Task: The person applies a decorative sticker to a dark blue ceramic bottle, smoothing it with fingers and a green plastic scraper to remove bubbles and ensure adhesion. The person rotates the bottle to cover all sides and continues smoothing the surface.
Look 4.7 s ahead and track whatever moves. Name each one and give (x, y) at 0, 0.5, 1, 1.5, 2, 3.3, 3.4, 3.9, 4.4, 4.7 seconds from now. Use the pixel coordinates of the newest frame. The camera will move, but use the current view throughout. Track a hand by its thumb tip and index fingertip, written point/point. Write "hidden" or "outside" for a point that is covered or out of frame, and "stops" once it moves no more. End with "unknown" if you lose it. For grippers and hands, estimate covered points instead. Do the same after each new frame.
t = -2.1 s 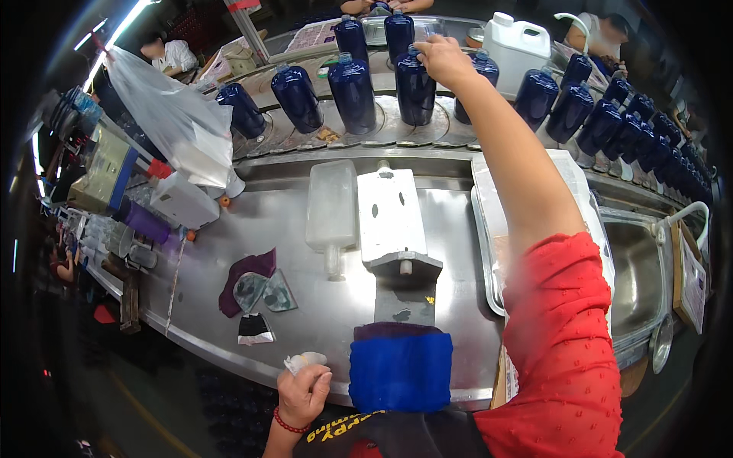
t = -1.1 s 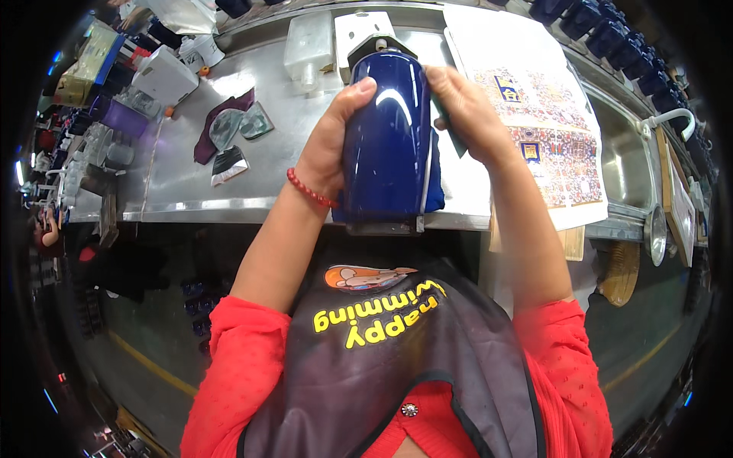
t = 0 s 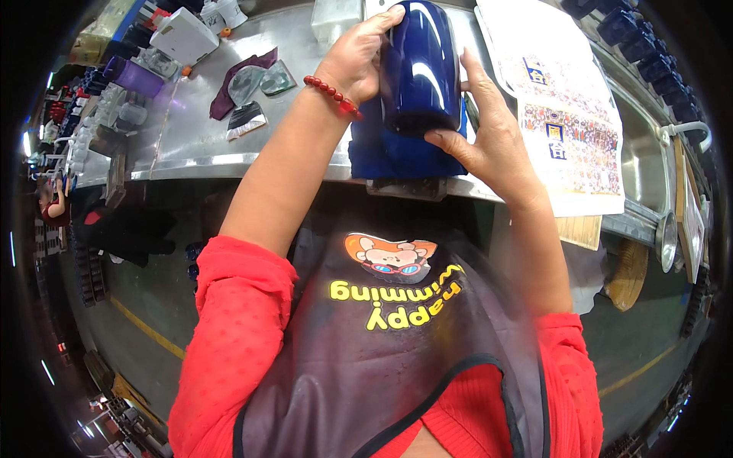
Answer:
dark blue ceramic bottle: (420, 66) (440, 70) (434, 78) (428, 84) (466, 66) stops
ornate patterned sticker with blue and gold label: (536, 73) (536, 73) (536, 73) (536, 73) (554, 74) (614, 89) (614, 89) (620, 89) (571, 41) (548, 60)
left hand: (395, 15)/(421, 17) (428, 142)/(390, 72) (424, 150)/(391, 74) (420, 162)/(380, 88) (422, 157)/(381, 70) (598, 72)/(581, 73) (597, 70)/(580, 71) (597, 72)/(585, 68) (570, 21)/(561, 15) outside
right hand: (426, 137)/(463, 53) (448, 137)/(463, 84) (563, 113)/(557, 88) (555, 76)/(558, 71) (553, 70)/(556, 72) (586, 82)/(606, 72) (586, 81)/(605, 73) (603, 76)/(602, 73) (582, 38)/(579, 43) (569, 49)/(572, 51)

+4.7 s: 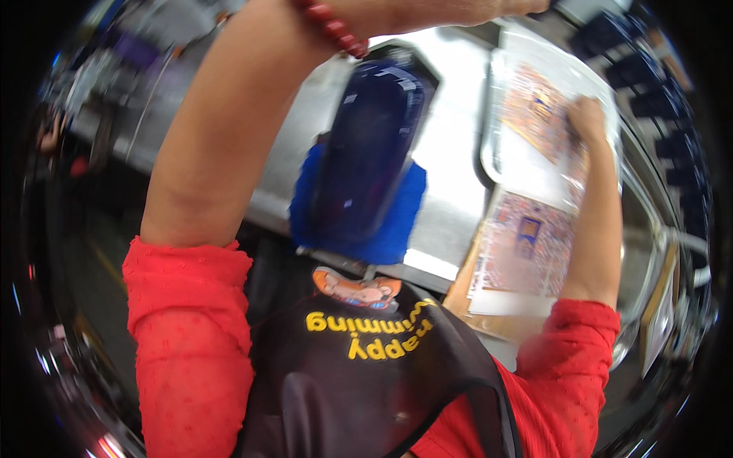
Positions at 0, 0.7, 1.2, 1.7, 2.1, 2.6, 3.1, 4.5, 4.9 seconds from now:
dark blue ceramic bottle: (369, 147) (369, 147) (369, 147) (299, 147) (284, 125) (320, 135) (328, 144) (329, 151) (329, 151)
ornate patterned sticker with blue and gold label: (538, 111) (579, 115) (531, 105) (527, 107) (535, 95) (547, 94) (503, 92) (336, 149) (328, 147)
left hand: (520, 6)/outside (265, 328)/(269, 328) (204, 238)/(194, 212) (281, 234)/(255, 139) (234, 199)/(237, 97) (298, 221)/(292, 165) (302, 226)/(285, 152) (314, 80)/(324, 97) (307, 246)/(278, 127)
right hand: (573, 102)/(578, 105) (589, 93)/(599, 102) (559, 94)/(567, 98) (561, 98)/(565, 101) (573, 71)/(578, 73) (588, 60)/(593, 64) (577, 55)/(592, 79) (410, 108)/(421, 120) (376, 178)/(407, 116)

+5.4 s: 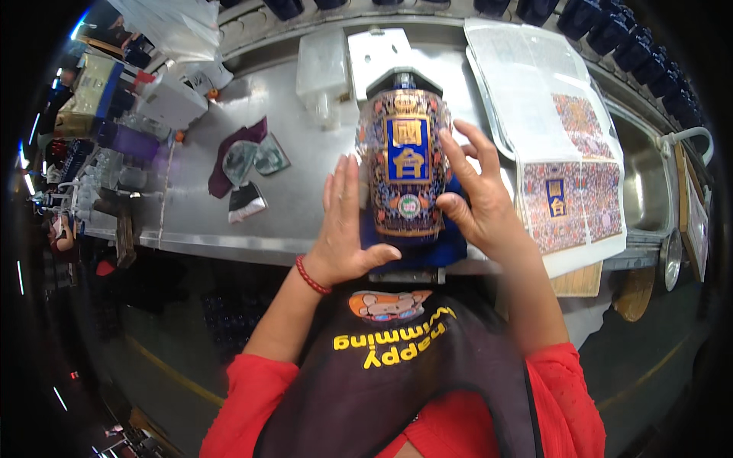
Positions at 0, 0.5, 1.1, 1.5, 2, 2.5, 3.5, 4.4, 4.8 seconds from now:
left hand: (401, 251)/(351, 158) (412, 221)/(391, 141) (412, 188)/(379, 112) (414, 190)/(378, 108) (412, 226)/(366, 131) (415, 246)/(360, 165) unknown
right hand: (431, 202)/(438, 137) (434, 218)/(439, 154) (438, 184)/(448, 118) (437, 181)/(450, 113) (444, 183)/(456, 118) (444, 194)/(456, 123) (439, 190)/(449, 122) (439, 197)/(448, 115) (440, 224)/(448, 119)

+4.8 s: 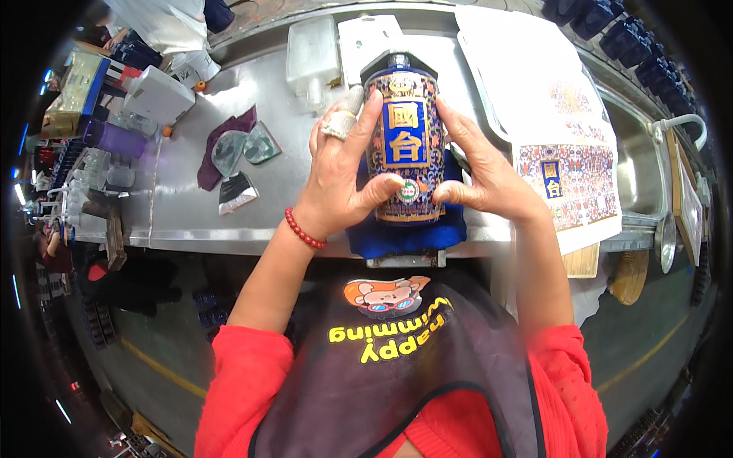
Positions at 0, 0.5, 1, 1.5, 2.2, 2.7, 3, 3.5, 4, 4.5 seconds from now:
dark blue ceramic bottle: (404, 141) (404, 142) (405, 142) (406, 140) (419, 136) (421, 130) (417, 118) (417, 110) (420, 116) (397, 156)
ornate patterned sticker with blue and gold label: (404, 140) (404, 142) (405, 140) (406, 136) (425, 128) (426, 117) (423, 106) (417, 96) (421, 103) (398, 151)
green plastic scraper: (458, 155) hidden hidden hidden hidden hidden hidden hidden hidden (456, 183)
left hand: (404, 188)/(376, 98) (401, 186)/(370, 92) (403, 178)/(372, 87) (395, 202)/(381, 92) (417, 192)/(393, 93) (418, 182)/(401, 94) (418, 179)/(391, 87) (416, 208)/(380, 148) (387, 186)/(367, 147) (380, 209)/(364, 119)
right hand: (430, 208)/(435, 101) (431, 207)/(438, 97) (428, 193)/(438, 90) (436, 219)/(437, 99) (449, 195)/(461, 94) (452, 175)/(453, 85) (461, 158)/(465, 75) (486, 126)/(494, 95) (480, 133)/(478, 101) (424, 219)/(434, 124)

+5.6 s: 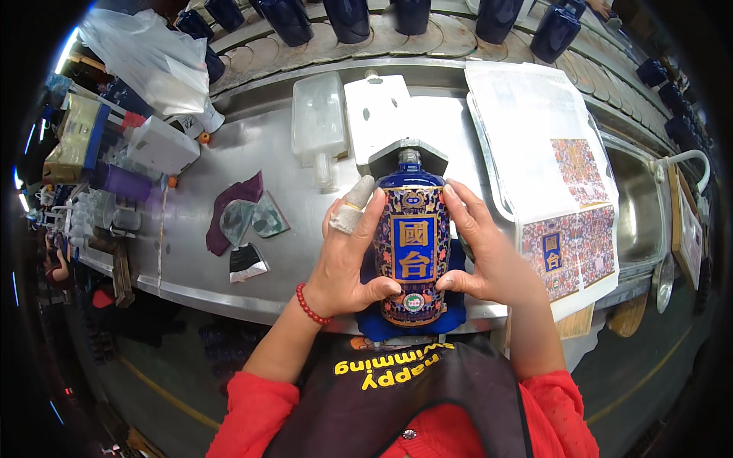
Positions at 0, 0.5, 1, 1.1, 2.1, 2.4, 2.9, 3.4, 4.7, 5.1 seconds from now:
green plastic scraper: hidden (466, 248) (471, 261) (467, 263) hidden hidden (460, 232) (460, 229) hidden hidden
left hand: (401, 293)/(378, 193) (404, 292)/(380, 192) (400, 306)/(383, 195) (401, 305)/(385, 195) (406, 278)/(379, 180) (406, 278)/(378, 179) (404, 282)/(371, 177) (417, 304)/(391, 220) (416, 238)/(413, 161) (407, 298)/(388, 215)
right hand: (433, 292)/(442, 192) (435, 292)/(444, 191) (438, 316)/(446, 202) (437, 316)/(445, 203) (434, 289)/(443, 184) (436, 291)/(447, 183) (461, 251)/(459, 225) (445, 217)/(455, 203) (469, 227)/(457, 183) (449, 297)/(444, 262)

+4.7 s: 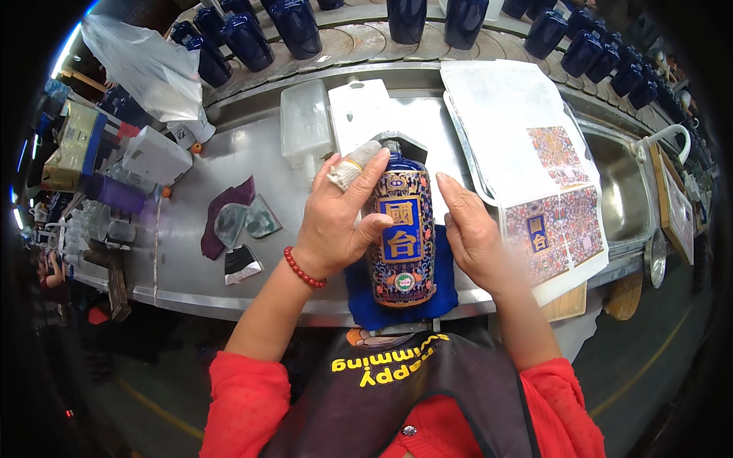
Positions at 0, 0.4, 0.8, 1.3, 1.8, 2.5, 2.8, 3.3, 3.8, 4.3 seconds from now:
ornate patterned sticker with blue and gold label: (400, 230) (399, 230) (397, 222) (418, 218) (425, 216) (426, 222) (427, 223) (428, 222) (413, 229) (417, 224)
green plastic scraper: hidden hidden hidden hidden hidden hidden hidden hidden (428, 217) (416, 339)
left hand: (398, 230)/(391, 159) (394, 292)/(371, 212) (396, 300)/(368, 213) (405, 301)/(385, 245) (413, 326)/(393, 274) (422, 324)/(378, 242) (423, 299)/(368, 210) (424, 260)/(367, 173) (384, 298)/(360, 230) (389, 317)/(360, 246)
right hand: (452, 220)/(436, 178) (438, 291)/(429, 254) (433, 304)/(423, 272) (439, 289)/(428, 255) (448, 285)/(427, 257) (444, 283)/(435, 258) (444, 286)/(435, 260) (449, 287)/(431, 265) (438, 234)/(432, 224) (434, 338)/(420, 332)

